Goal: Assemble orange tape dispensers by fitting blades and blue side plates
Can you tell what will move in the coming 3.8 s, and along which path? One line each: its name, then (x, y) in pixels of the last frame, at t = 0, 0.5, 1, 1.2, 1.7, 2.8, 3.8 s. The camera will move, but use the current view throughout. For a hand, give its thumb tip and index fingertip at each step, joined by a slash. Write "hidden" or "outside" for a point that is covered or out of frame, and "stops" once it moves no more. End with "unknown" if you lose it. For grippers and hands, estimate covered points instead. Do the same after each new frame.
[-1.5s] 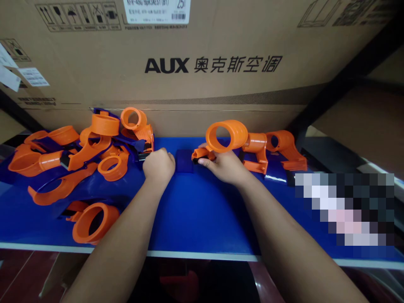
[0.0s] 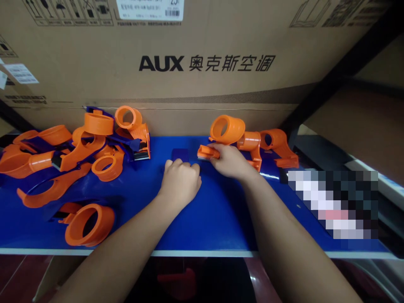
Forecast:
left hand: (198, 174)/(193, 175) (197, 177)/(189, 175) (197, 161)/(195, 159) (191, 158)/(193, 158) (191, 161)/(193, 159) (197, 158)/(195, 162) (178, 160)/(177, 163)
right hand: (212, 157)/(206, 149) (212, 158)/(205, 149) (205, 159)/(197, 152) (202, 161)/(195, 152) (203, 161)/(196, 154) (196, 158)/(194, 148) (204, 160)/(199, 153)

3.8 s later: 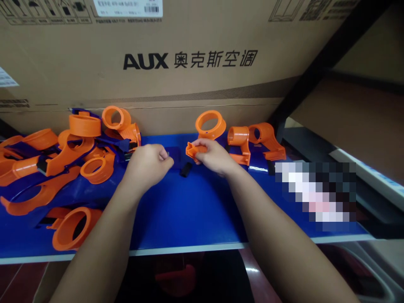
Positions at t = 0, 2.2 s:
orange tape dispenser body: (208, 131) (232, 146)
right hand: (194, 157)/(189, 150) (194, 145)/(194, 142)

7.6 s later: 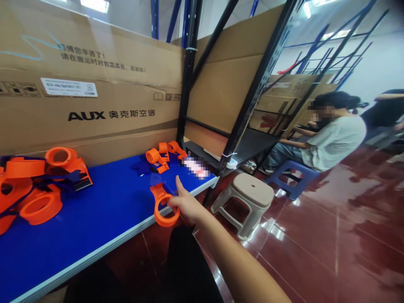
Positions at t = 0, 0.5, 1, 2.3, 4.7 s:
orange tape dispenser body: (164, 205) (159, 195) (146, 194) (119, 173) (112, 172)
curved blue plastic guard: (165, 187) (165, 177) (152, 177) (124, 163) (115, 164)
right hand: (169, 201)/(179, 177) (161, 193)/(171, 175) (147, 189)/(156, 170) (121, 173)/(122, 157) (153, 175)/(169, 166)

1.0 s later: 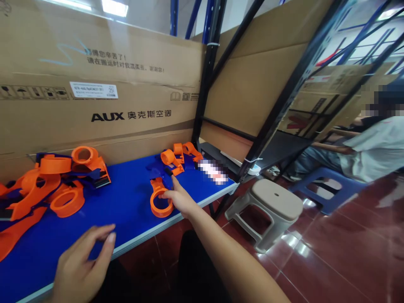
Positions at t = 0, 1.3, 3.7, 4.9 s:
orange tape dispenser body: (160, 198) (134, 174) (127, 172) (130, 173)
curved blue plastic guard: (167, 180) (139, 164) (130, 164) (133, 164)
left hand: (111, 237)/(113, 226) (132, 174)/(130, 166) (123, 174)/(126, 167) (125, 175)/(130, 168)
right hand: (161, 193)/(170, 173) (136, 174)/(137, 157) (167, 179)/(183, 169) (172, 192)/(182, 179)

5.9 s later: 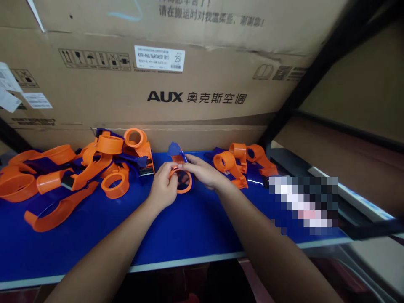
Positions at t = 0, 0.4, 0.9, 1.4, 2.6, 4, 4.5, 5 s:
orange tape dispenser body: (181, 175) (184, 171) (179, 160) (177, 161) (187, 162) (185, 165) (183, 161) (192, 156)
curved blue plastic guard: (184, 157) (189, 159) (187, 163) (185, 164) hidden hidden (177, 163) (171, 165)
left hand: (174, 173)/(180, 167) (175, 169)/(168, 159) (176, 167)/(166, 153) (175, 164)/(169, 156) (174, 166)/(175, 159) (171, 168)/(172, 164) (177, 165)/(172, 156) (174, 166)/(168, 156)
right hand: (179, 165)/(176, 162) (181, 168)/(184, 164) (182, 171)/(184, 159) (180, 173)/(182, 156) (180, 167)/(176, 157) (178, 168)/(175, 159) (182, 160)/(178, 155) (198, 151)/(191, 148)

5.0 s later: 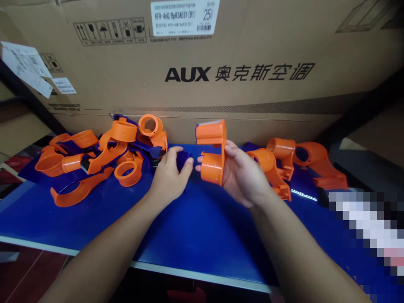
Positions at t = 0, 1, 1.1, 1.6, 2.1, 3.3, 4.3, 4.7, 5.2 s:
orange tape dispenser body: (213, 151) (208, 170) (207, 169) (206, 169) (205, 172) (207, 176) (207, 166) (192, 161) (203, 168)
curved blue plastic guard: (183, 161) (181, 211) stops
left hand: (189, 161)/(184, 149) (193, 168)/(191, 146) (192, 168)/(192, 148) (192, 169)/(192, 150) (190, 171)/(192, 154) (201, 168)/(190, 159) (201, 171)/(194, 156) (196, 177)/(204, 160) (194, 170)/(195, 151)
right hand: (222, 145)/(212, 141) (205, 150)/(197, 159) (203, 152)/(196, 159) (203, 152)/(198, 161) (200, 153)/(195, 164) (205, 150)/(196, 166) (206, 156)/(198, 157) (202, 157)/(197, 155) (196, 164)/(198, 161)

